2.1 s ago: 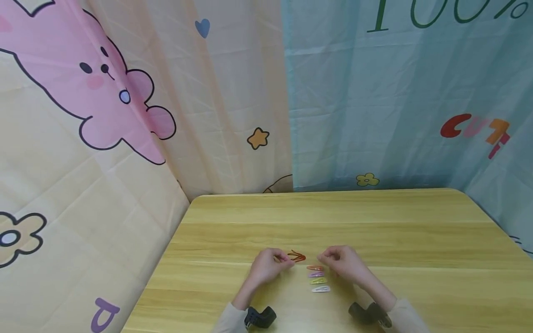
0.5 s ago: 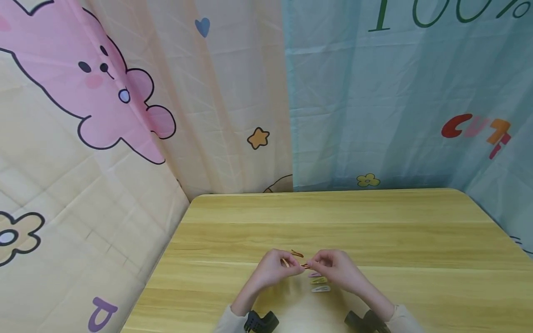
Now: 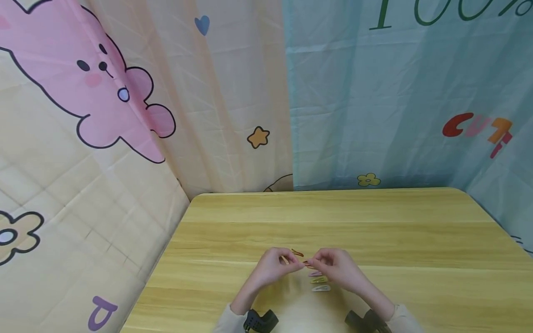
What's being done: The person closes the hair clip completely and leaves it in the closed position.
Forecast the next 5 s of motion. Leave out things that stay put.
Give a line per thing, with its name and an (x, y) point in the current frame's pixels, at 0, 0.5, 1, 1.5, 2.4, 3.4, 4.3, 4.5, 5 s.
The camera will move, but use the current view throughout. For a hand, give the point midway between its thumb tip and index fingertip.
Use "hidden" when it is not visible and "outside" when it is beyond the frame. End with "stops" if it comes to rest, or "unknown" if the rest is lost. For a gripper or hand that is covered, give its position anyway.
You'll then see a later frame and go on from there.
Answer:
left hand: (299, 268) (300, 264) (303, 264) (302, 265) (300, 263) (298, 261) stops

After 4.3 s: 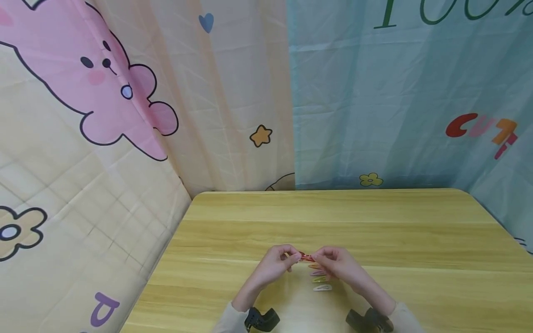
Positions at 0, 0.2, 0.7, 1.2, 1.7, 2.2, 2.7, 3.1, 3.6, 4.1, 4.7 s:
left hand: (300, 259) (300, 259) (297, 257) (288, 251) (289, 252) (289, 255) (285, 252) (288, 251) (291, 255) stops
right hand: (312, 261) (312, 260) (315, 257) (320, 258) (324, 260) (325, 259) (325, 257) (324, 254) (322, 252) stops

